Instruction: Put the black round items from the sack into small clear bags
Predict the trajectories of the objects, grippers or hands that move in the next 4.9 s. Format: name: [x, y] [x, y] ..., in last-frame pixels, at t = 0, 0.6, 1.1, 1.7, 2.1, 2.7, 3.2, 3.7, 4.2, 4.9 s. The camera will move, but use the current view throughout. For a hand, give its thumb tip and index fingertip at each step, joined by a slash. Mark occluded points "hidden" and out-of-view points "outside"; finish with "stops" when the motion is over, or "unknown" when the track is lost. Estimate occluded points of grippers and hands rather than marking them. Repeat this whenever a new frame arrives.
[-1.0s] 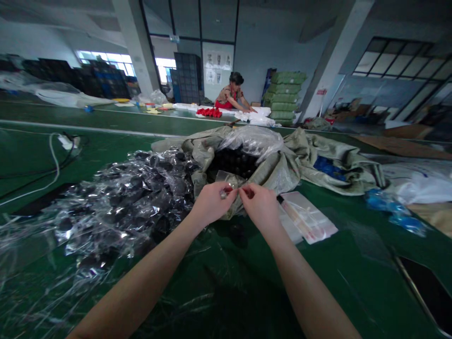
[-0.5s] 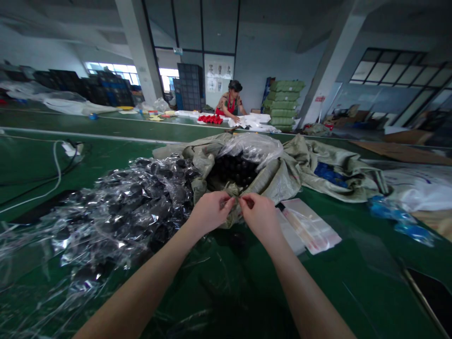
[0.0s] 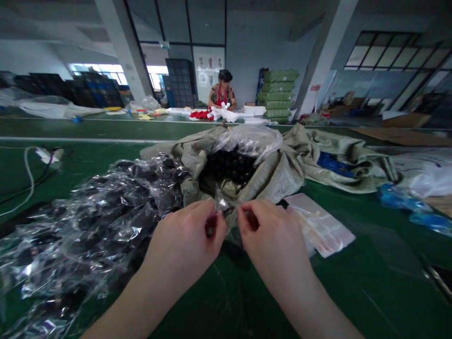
black round item: [239, 256] [235, 250] [224, 205] [224, 213] [222, 211] [228, 203] [231, 201] [230, 212] [225, 215] [225, 223]
small clear bag: [227, 205] [208, 206] [218, 211] [219, 217] [219, 218] [223, 216] [230, 212] [231, 210] [228, 213] [231, 214]
left hand: [219, 217]/[211, 233] [203, 199]/[197, 206] [214, 206]/[208, 211] [215, 201]/[209, 212] [215, 196]/[211, 208] [218, 194]/[216, 211] [223, 195]/[222, 213] [219, 199]/[215, 219] [216, 201]/[211, 222] [224, 202]/[216, 222]
right hand: [244, 213]/[243, 219] [244, 258]/[237, 242] [228, 206]/[223, 202] [227, 221]/[224, 204] [227, 220]/[222, 202] [234, 214]/[227, 192] [243, 201]/[238, 196] [251, 200]/[249, 195] [251, 203]/[248, 199] [245, 201]/[246, 196]

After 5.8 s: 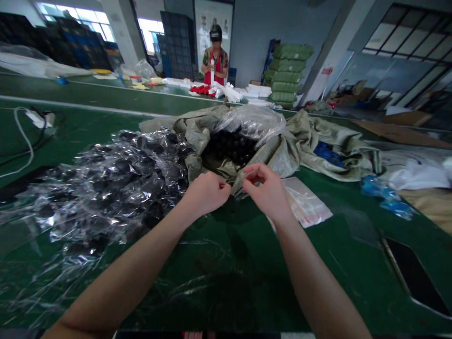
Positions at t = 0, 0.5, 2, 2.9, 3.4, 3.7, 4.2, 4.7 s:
black round item: [230, 203] [233, 210] [242, 207] [244, 213] [242, 214] [243, 211] [237, 216] [232, 214]
small clear bag: [234, 195] [234, 201] [244, 203] [245, 209] [243, 211] [243, 208] [237, 213] [232, 212]
left hand: [227, 186]/[222, 201] [229, 197]/[225, 195] [234, 191]/[227, 191] [243, 201]/[244, 199] [240, 197]/[240, 196] [226, 168]/[225, 172] [226, 214]/[224, 207] [223, 207]/[223, 212]
right hand: [244, 183]/[243, 174] [243, 189]/[241, 183] [258, 194]/[257, 197] [249, 202]/[242, 199] [248, 203]/[242, 202] [253, 199]/[249, 200] [250, 198]/[248, 199] [247, 199]/[247, 197]

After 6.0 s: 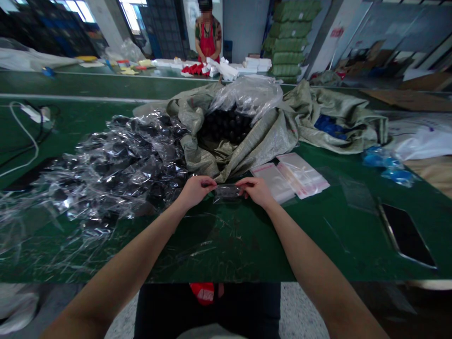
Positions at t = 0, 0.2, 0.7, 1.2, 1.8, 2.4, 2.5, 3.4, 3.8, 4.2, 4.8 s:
left hand: [216, 187]/[217, 187] [215, 185]/[214, 185] [221, 184]/[218, 196] [220, 193]/[216, 200] [219, 192]/[216, 200] [218, 192]/[215, 199] [217, 192]/[215, 199] [221, 189]/[215, 190] stops
right hand: [241, 187]/[235, 185] [243, 187]/[236, 185] [241, 186]/[235, 186] [241, 185]/[236, 185] [242, 184]/[238, 179] [240, 193]/[242, 196] [240, 194]/[241, 197] [240, 182]/[237, 181] [236, 189]/[231, 186] [234, 187]/[233, 189] [235, 188]/[234, 189]

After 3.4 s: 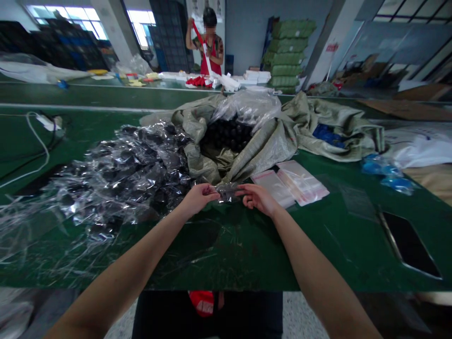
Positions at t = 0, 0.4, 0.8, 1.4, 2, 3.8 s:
black round item: [227, 193] [229, 194] [228, 193] [228, 192] [237, 184] hidden
small clear bag: [227, 193] [229, 193] [227, 192] [228, 191] [236, 183] hidden
left hand: [222, 196]/[217, 197] [223, 198]/[217, 196] [223, 197]/[216, 195] [223, 195]/[216, 194] [216, 187]/[216, 196] [222, 207]/[235, 192]
right hand: [241, 189]/[238, 188] [236, 195]/[232, 193] [235, 193]/[234, 196] [236, 195]/[235, 196] [248, 180]/[251, 182] unknown

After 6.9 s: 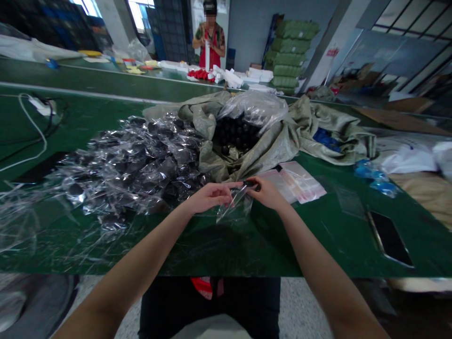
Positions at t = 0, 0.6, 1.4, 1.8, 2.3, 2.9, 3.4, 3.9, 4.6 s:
black round item: [253, 186] [257, 179] [256, 190] [247, 193] [263, 187] [276, 181] [273, 182] [263, 186] [261, 182]
small clear bag: [234, 204] [236, 207] [226, 206] [232, 208] [236, 204] [244, 185] [251, 179] [245, 194] [249, 187]
left hand: [232, 199]/[231, 203] [233, 193]/[234, 197] [228, 199]/[228, 204] [237, 196]/[239, 200] [232, 194]/[230, 198] [230, 187]/[226, 189] [233, 211]/[232, 192] [244, 193]/[237, 186] [242, 183]/[239, 186]
right hand: [246, 190]/[245, 182] [250, 183]/[250, 176] [252, 186]/[249, 183] [242, 192]/[239, 191] [252, 180]/[248, 178] [258, 168]/[268, 189] [259, 179]/[259, 184] [251, 186]/[250, 191] [256, 178]/[257, 183]

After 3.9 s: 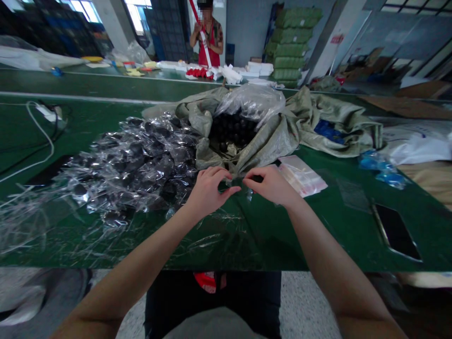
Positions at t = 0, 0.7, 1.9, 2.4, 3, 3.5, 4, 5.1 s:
black round item: [257, 180] [256, 176] [262, 161] [259, 163] [254, 168] [255, 167] [263, 164] [250, 147]
small clear bag: [239, 188] [243, 182] [229, 146] [234, 150] [238, 162] [241, 165] [243, 161] [237, 170]
left hand: [238, 188]/[231, 181] [235, 178]/[234, 181] [229, 152]/[228, 157] [232, 154]/[228, 160] [230, 160]/[230, 158] [231, 163]/[240, 159] [230, 160]/[234, 162] [233, 163]/[235, 162]
right hand: [245, 181]/[244, 186] [250, 173]/[251, 178] [248, 157]/[250, 155] [250, 156]/[251, 163] [247, 162]/[246, 169] [249, 161]/[247, 168] [257, 157]/[256, 164] [251, 153]/[253, 134]

